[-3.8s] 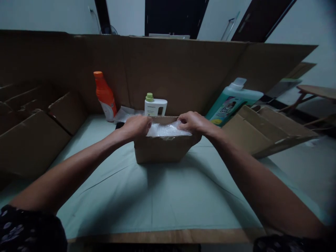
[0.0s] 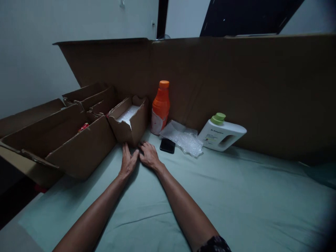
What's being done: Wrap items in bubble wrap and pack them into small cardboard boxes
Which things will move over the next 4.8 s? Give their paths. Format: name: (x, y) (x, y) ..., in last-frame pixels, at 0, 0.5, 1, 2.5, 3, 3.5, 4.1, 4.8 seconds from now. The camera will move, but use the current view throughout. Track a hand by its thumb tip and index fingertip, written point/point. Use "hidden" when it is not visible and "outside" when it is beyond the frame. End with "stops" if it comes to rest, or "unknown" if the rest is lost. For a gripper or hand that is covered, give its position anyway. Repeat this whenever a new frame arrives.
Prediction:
cardboard box with red snack packets: outside outside outside (234, 221) hidden hidden (257, 228) (244, 199)
bubble wrap sheet: (184, 139) (184, 139) (184, 139) (184, 139) (191, 141) outside outside outside
right hand: (140, 153)/(138, 146) (192, 210)/(189, 201) outside outside/(265, 233) unknown

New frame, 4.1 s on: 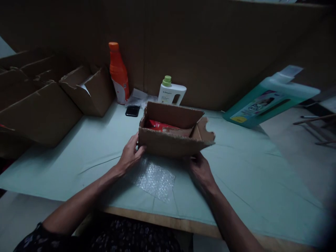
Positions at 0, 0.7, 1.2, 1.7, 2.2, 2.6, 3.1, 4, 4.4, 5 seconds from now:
cardboard box with red snack packets: (173, 134) (169, 123) (169, 123) (169, 123) (169, 123) (169, 123) (169, 123) (169, 123) (173, 124) (171, 121)
bubble wrap sheet: (152, 179) (147, 173) (147, 174) (148, 192) (150, 167) (149, 166) (151, 169) (172, 175) (205, 106) (158, 128)
left hand: (143, 144)/(144, 133) (137, 176)/(144, 167) (125, 167)/(127, 168) (140, 161)/(147, 154) (136, 179)/(140, 179) (135, 178)/(140, 163) (141, 170)/(144, 162) (152, 159)/(158, 138) (145, 131)/(152, 129) (147, 128)/(153, 125)
right hand: (184, 155)/(184, 151) (159, 180)/(154, 174) (166, 177)/(166, 177) unknown

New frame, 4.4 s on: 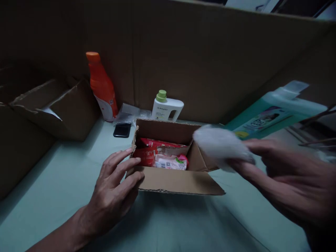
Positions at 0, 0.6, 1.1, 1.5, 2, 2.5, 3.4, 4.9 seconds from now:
cardboard box with red snack packets: (172, 158) (170, 154) (171, 152) (167, 153) (167, 155) (213, 165) (11, 179) (2, 155)
bubble wrap sheet: (222, 147) (152, 163) (152, 162) hidden hidden hidden hidden hidden
left hand: (134, 177)/(144, 176) (137, 173)/(146, 171) (139, 170)/(146, 170) (140, 169)/(149, 169) (130, 168)/(115, 140) (169, 177)/(159, 145) (25, 236)/outside (102, 152)/(107, 150)
right hand: (230, 158)/(224, 151) (156, 165)/(155, 165) (155, 162)/(148, 162) (157, 162)/(146, 162) (233, 166)/(228, 154) (220, 188)/(220, 178) (74, 161)/(77, 142) (77, 134)/(77, 132)

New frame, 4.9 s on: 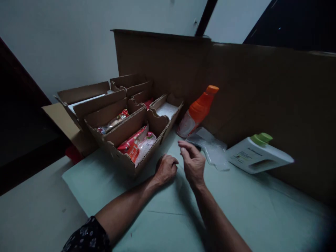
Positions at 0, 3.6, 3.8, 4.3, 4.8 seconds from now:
bubble wrap sheet: (167, 111) (148, 97) (219, 131) (230, 182) hidden
left hand: (173, 165)/(178, 166) (171, 161)/(176, 159) stops
right hand: (182, 148)/(178, 145) (156, 96)/(155, 90) (230, 123)/(228, 118) (161, 95)/(158, 96) (141, 107)/(142, 109)

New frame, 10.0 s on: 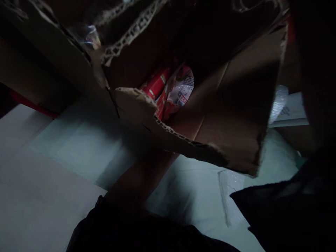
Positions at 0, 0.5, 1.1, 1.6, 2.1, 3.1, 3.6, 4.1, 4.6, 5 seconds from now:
cardboard box with red snack packets: (184, 94) (184, 94) (184, 94) (184, 94) (184, 94) (184, 94) (163, 92) (166, 126) (236, 137) (263, 154)
bubble wrap sheet: (250, 142) (250, 142) (250, 142) (250, 142) outside hidden hidden (255, 207) (224, 194) (224, 194)
bubble wrap sheet: (231, 196) (231, 196) (231, 196) (219, 206) (221, 208) (218, 226) stops
crumpled bubble wrap bunch: hidden outside (271, 86) stops

